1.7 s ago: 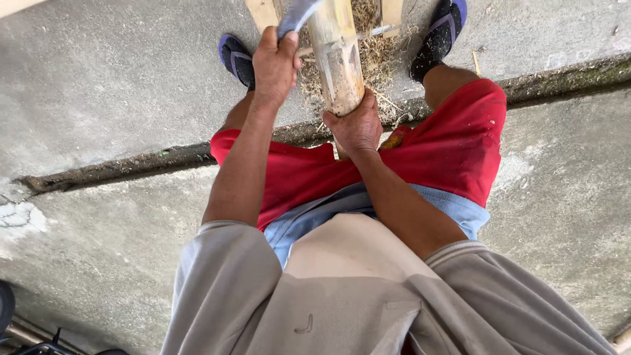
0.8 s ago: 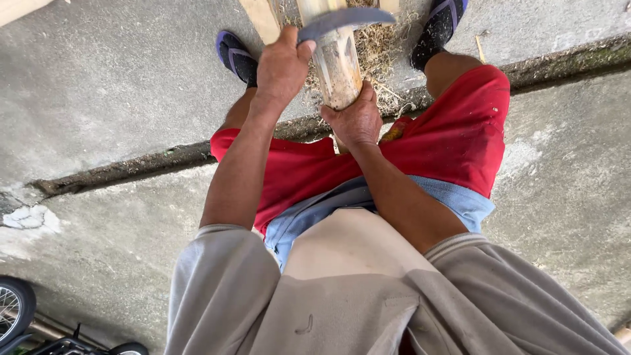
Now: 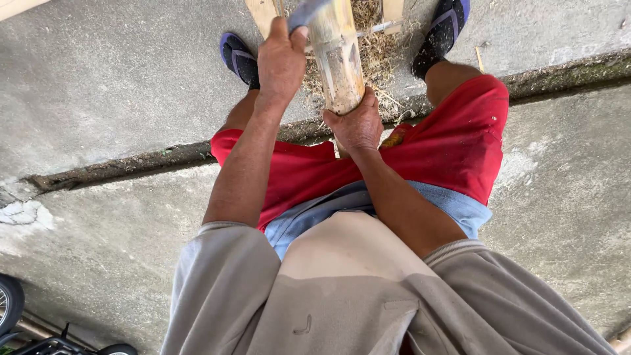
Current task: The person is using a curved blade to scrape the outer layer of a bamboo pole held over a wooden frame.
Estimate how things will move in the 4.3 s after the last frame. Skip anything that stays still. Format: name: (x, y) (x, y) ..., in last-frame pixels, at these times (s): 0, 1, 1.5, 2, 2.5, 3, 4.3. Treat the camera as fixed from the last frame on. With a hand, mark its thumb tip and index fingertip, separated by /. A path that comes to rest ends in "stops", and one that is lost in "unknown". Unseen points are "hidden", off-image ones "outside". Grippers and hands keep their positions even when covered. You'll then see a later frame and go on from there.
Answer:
curved metal blade: (307, 10) (330, 15) (323, 14) (342, 29) (345, 33) (290, 9) (333, 32)
left hand: (311, 41)/(302, 43) (307, 48)/(305, 52) (310, 50)/(307, 54) (315, 54)/(310, 60) (316, 54)/(312, 60) (298, 34)/(295, 41) (321, 56)/(312, 57)

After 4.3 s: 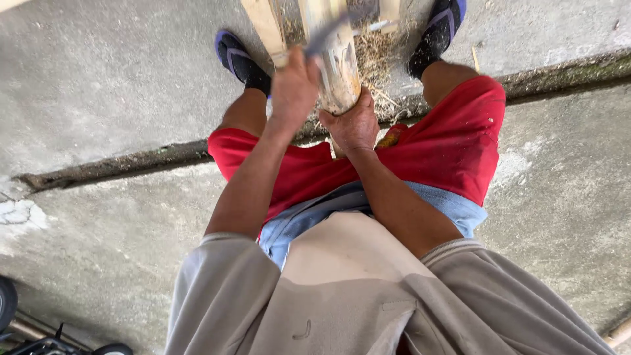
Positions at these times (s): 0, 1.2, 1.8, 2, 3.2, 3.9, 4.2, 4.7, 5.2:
curved metal blade: (324, 35) (318, 15) (349, 31) (314, 11) (331, 7) (364, 49) (355, 23) (344, 11) (354, 29)
thick bamboo pole: (334, 54) (341, 52) (349, 50) (348, 44) (352, 39) (353, 32) (357, 44) (357, 39) (359, 46)
left hand: (313, 58)/(304, 58) (304, 50)/(303, 53) (320, 52)/(318, 58) (320, 54)/(321, 57) (311, 41)/(310, 45) (329, 52)/(325, 55) (326, 47)/(320, 52) (319, 38)/(314, 44) (323, 48)/(320, 55)
right hand: (319, 115)/(367, 87) (328, 115)/(372, 88) (333, 113)/(380, 83) (333, 114)/(383, 81) (337, 108)/(380, 76) (340, 105)/(387, 72) (338, 107)/(386, 75) (340, 107)/(383, 77) (339, 106)/(387, 74)

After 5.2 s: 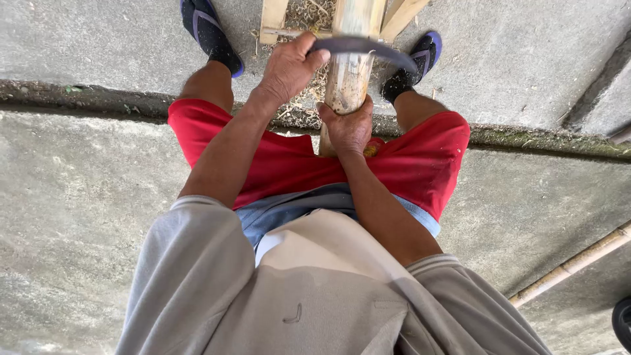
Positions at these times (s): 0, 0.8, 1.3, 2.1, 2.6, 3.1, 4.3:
curved metal blade: (355, 44) (341, 13) (341, 19) (342, 12) (302, 31) (280, 51) (333, 23)
thick bamboo pole: (352, 61) (351, 54) (351, 54) (353, 46) (360, 49) (361, 42) (374, 19)
left hand: (322, 49)/(315, 55) (322, 46)/(317, 53) (324, 49)/(319, 56) (321, 43)/(316, 50) (285, 61)/(280, 76) (268, 87)/(266, 100) (309, 57)/(307, 63)
right hand: (319, 109)/(366, 95) (318, 108)/(367, 94) (318, 108)/(367, 94) (321, 101)/(370, 88) (338, 83)/(375, 76) (361, 73)/(373, 67) (346, 85)/(375, 75)

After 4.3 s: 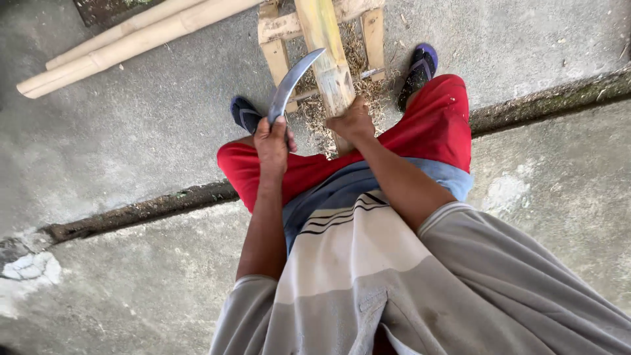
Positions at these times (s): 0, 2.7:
curved metal blade: (287, 85) (266, 81)
left hand: (281, 116)/(282, 121) (265, 110)/(269, 119)

